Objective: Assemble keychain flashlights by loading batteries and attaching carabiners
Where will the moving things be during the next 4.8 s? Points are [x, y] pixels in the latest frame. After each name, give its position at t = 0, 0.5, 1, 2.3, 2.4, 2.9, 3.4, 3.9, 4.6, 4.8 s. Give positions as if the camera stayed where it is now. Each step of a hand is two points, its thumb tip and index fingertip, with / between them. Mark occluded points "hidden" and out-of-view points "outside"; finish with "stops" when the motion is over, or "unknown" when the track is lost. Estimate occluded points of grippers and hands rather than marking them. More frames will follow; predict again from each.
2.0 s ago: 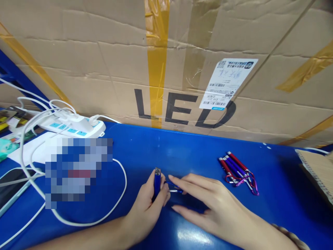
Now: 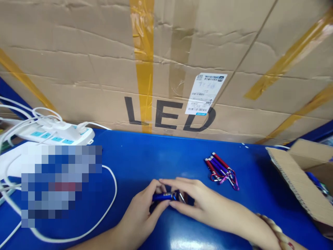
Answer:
blue keychain flashlight: [164, 197] [210, 177] hidden [162, 171] [147, 174] [125, 186] [163, 196] [165, 193] [171, 197] [168, 194]
red keychain flashlight: [211, 167] [211, 167] hidden hidden hidden [124, 175] stops
purple keychain flashlight: [215, 166] [215, 166] hidden hidden hidden [126, 169] stops
purple keychain flashlight: [218, 164] [218, 164] hidden hidden hidden [127, 164] stops
left hand: [168, 198]/[170, 195] [163, 196]/[164, 185] [161, 198]/[165, 187] [161, 210]/[171, 206] [160, 218]/[174, 214] [159, 218]/[172, 224] [159, 203]/[167, 197] [163, 192]/[165, 197] [163, 189]/[165, 191] [166, 190]/[167, 193]
right hand: [172, 205]/[158, 179] [219, 184]/[213, 182] [198, 165]/[205, 144] [159, 176]/[153, 159] [144, 181]/[136, 163] [130, 188]/[131, 180] [170, 199]/[165, 194] [175, 196]/[163, 191] [170, 201]/[163, 194] [173, 195]/[163, 191]

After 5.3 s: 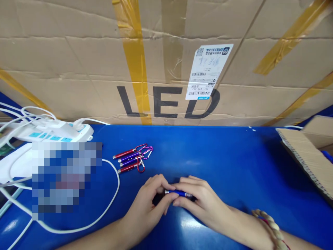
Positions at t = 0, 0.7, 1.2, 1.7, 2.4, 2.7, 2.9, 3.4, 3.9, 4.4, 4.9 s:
blue keychain flashlight: [177, 194] [178, 184] [182, 187] [182, 187] [181, 184] [179, 183] [178, 187] [178, 190] [180, 191] [177, 190] [176, 190]
left hand: [174, 190]/[171, 195] [164, 183]/[167, 174] [165, 183]/[168, 176] [166, 183]/[169, 176] [163, 178]/[169, 177] [159, 175]/[167, 176] [158, 175]/[166, 178] [159, 176]/[167, 177] [160, 176]/[167, 178] stops
right hand: [171, 201]/[167, 196] [171, 190]/[165, 187] [172, 195]/[168, 191] [171, 197]/[166, 191] [172, 188]/[166, 185] [173, 188]/[168, 186] [172, 194]/[166, 188] [171, 199]/[166, 193] [169, 201]/[166, 195] [170, 199]/[165, 191] [170, 197]/[163, 190]

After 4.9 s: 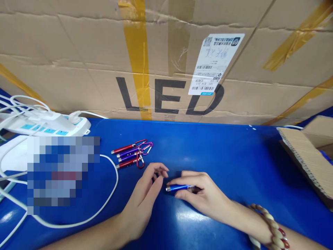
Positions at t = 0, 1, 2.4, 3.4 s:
blue keychain flashlight: [178, 187] [201, 144] [210, 142] [210, 142]
red keychain flashlight: [128, 163] [128, 163] [177, 181] [177, 181]
left hand: [161, 174]/[168, 175] [165, 183]/[173, 182] [164, 178]/[169, 173] [170, 183]/[176, 184]
right hand: [171, 194]/[163, 186] [202, 146]/[198, 143] [172, 186]/[168, 183] [170, 184]/[160, 181]

